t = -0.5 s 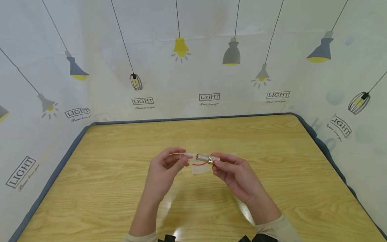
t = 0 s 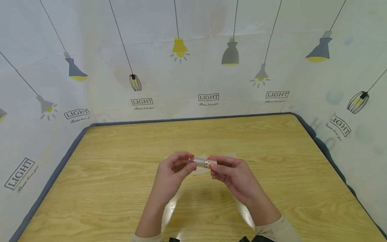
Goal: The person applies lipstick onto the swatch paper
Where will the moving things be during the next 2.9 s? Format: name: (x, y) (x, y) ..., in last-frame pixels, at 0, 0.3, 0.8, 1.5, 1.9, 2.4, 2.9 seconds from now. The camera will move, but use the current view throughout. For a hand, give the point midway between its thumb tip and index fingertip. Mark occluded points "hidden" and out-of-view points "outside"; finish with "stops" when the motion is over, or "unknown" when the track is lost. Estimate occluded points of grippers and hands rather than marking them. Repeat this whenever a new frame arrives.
lipstick tube with gold band: (209, 164) (211, 164) (224, 159) (240, 148) (244, 154) (245, 157) (244, 158)
lipstick cap: (197, 161) (199, 162) (216, 152) (240, 141) (245, 147) (248, 150) (247, 151)
left hand: (196, 159) (198, 159) (215, 146) (239, 137) (243, 143) (245, 147) (245, 147)
right hand: (209, 160) (210, 160) (223, 155) (236, 151) (240, 156) stops

